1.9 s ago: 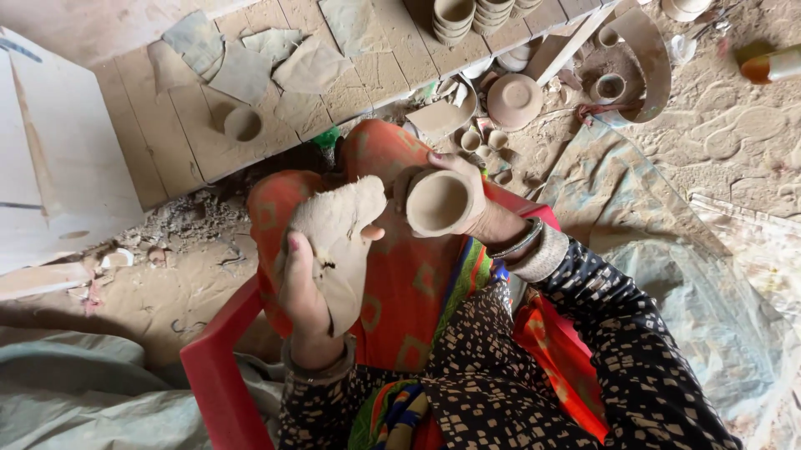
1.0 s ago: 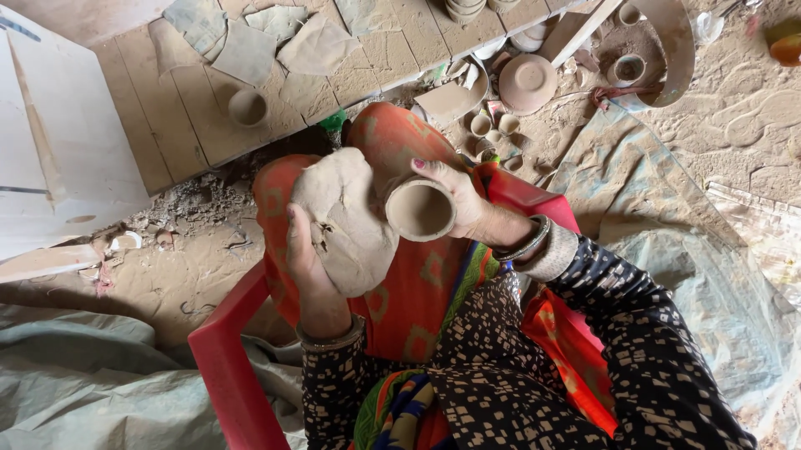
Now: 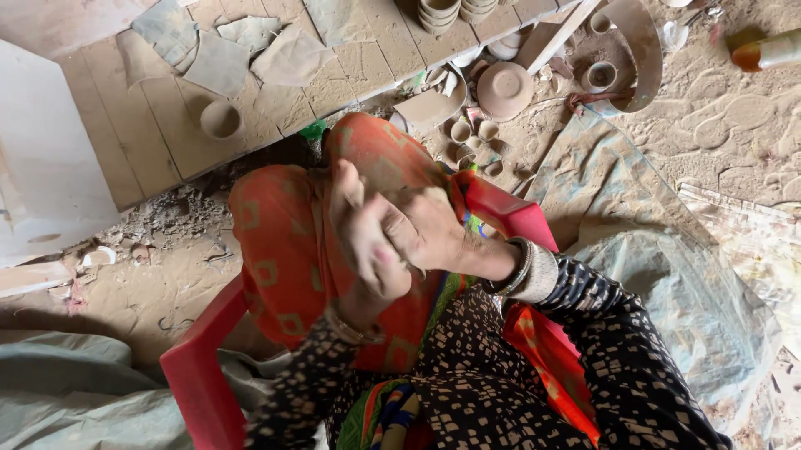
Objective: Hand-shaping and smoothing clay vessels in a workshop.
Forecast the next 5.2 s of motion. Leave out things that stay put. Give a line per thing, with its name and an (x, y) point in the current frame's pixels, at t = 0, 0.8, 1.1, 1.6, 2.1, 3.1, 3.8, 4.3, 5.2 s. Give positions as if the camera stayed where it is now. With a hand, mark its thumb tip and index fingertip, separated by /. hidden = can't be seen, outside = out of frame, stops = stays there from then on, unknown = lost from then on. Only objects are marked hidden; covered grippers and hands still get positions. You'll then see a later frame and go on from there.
small clay cup: (393, 219) (391, 211) (385, 207) (389, 219) (398, 245) (383, 226) (388, 219) (406, 229) (396, 225)
worn beige sanding sheet: (364, 231) (372, 224) (368, 221) (372, 227) (369, 229) (364, 233) (361, 227) (367, 238) (371, 251)
left hand: (395, 248)/(392, 194) (383, 225)/(375, 179) (362, 204)/(368, 164) (367, 223)/(369, 181) (424, 267)/(420, 223) (363, 227)/(365, 189) (407, 258)/(400, 211) (415, 250)/(404, 205) (421, 268)/(424, 234)
right hand: (395, 187)/(409, 185) (377, 214)/(377, 209) (381, 212)/(379, 200) (380, 216)/(389, 206) (392, 253)/(384, 245) (376, 221)/(383, 217) (390, 248)/(393, 240) (399, 236)/(373, 226) (390, 266)/(383, 258)

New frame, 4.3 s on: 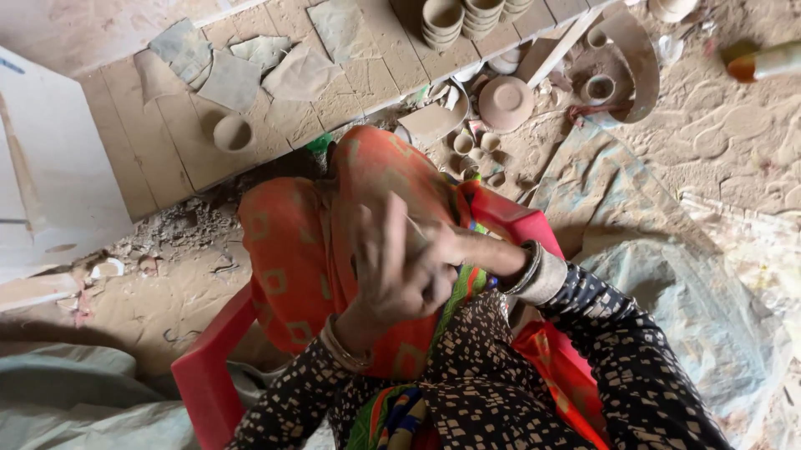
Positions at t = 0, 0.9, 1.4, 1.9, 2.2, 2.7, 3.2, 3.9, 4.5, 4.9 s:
small clay cup: (411, 236) (400, 232) (394, 229) (394, 233) (384, 231) (387, 216) (407, 209) (435, 199) (419, 207) (421, 206)
worn beige sanding sheet: (372, 244) (376, 257) (379, 263) (370, 249) (368, 252) (364, 254) (382, 238) (358, 226) (397, 220) (423, 232)
left hand: (420, 255)/(407, 211) (425, 273)/(428, 239) (367, 222)/(373, 188) (381, 246)/(378, 208) (357, 223)/(360, 191) (350, 201)/(365, 177) (362, 210)/(360, 178) (324, 202)/(339, 185) (435, 236)/(430, 211) (433, 251)/(430, 225)
right hand: (403, 242)/(378, 234) (395, 272)/(389, 265) (387, 255)/(393, 237) (386, 250)/(391, 240) (385, 259)/(380, 238) (380, 254)/(390, 242) (399, 257)/(405, 246) (435, 162)/(413, 201) (428, 175)/(403, 186) (423, 193)/(405, 188)

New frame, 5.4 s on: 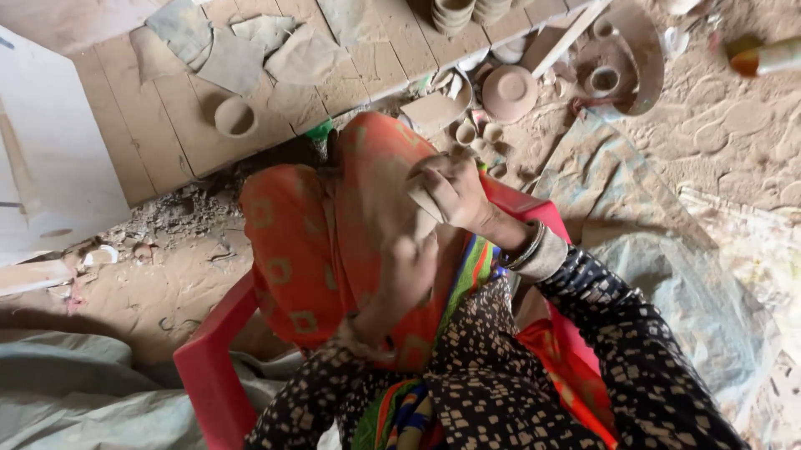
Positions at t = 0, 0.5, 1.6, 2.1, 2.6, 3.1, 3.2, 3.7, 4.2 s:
small clay cup: (432, 190) (424, 177) (423, 202) (417, 223) (429, 207) (441, 216) (440, 198) (430, 209) (435, 206)
worn beige sanding sheet: (424, 212) (342, 246) (422, 217) (344, 207) (428, 234) (436, 239) (425, 224) stops
left hand: (427, 231)/(429, 206) (331, 229)/(333, 202) (433, 228)/(431, 216) (399, 246)/(412, 225) (431, 260)/(436, 233) (443, 260)/(443, 235) (442, 255)/(443, 237) (441, 259)/(435, 236) (439, 248)/(439, 228)
right hand: (419, 178)/(413, 176) (444, 151)/(413, 173) (424, 173)/(411, 193) (413, 182)/(404, 209) (435, 192)/(411, 197) (429, 211)/(420, 205) (446, 195)/(425, 200) (422, 200)/(405, 209) (433, 187)/(418, 194)

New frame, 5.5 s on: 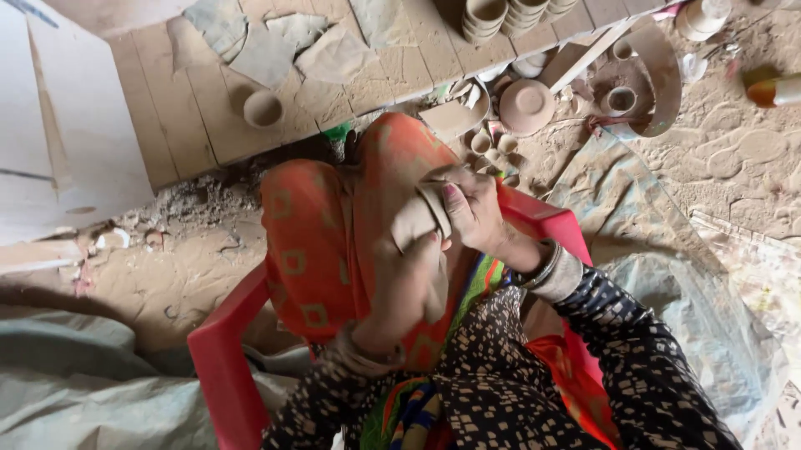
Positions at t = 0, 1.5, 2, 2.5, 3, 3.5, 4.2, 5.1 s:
small clay cup: (438, 207) (441, 221) (446, 222) (449, 227) (448, 227) (443, 229) (430, 218) (434, 224)
worn beige sanding sheet: (419, 234) (428, 237) (438, 239) (447, 243) (445, 241) (433, 241) (420, 227) (398, 238)
left hand: (440, 248)/(436, 239) (440, 250)/(447, 237) (445, 230)/(449, 230) (454, 236)/(458, 239) (453, 234)/(457, 234) (449, 240)/(453, 230) (437, 232)/(435, 229) (440, 234)/(439, 233)

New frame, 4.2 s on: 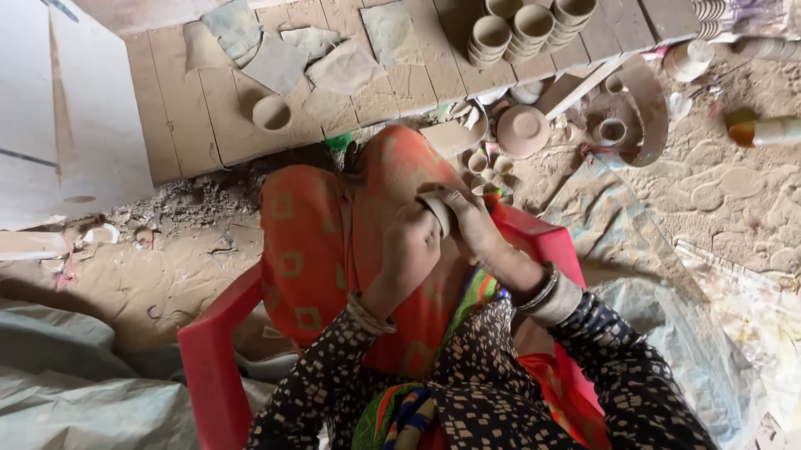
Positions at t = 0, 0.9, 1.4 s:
worn beige sanding sheet: (427, 221) (404, 231) (405, 234)

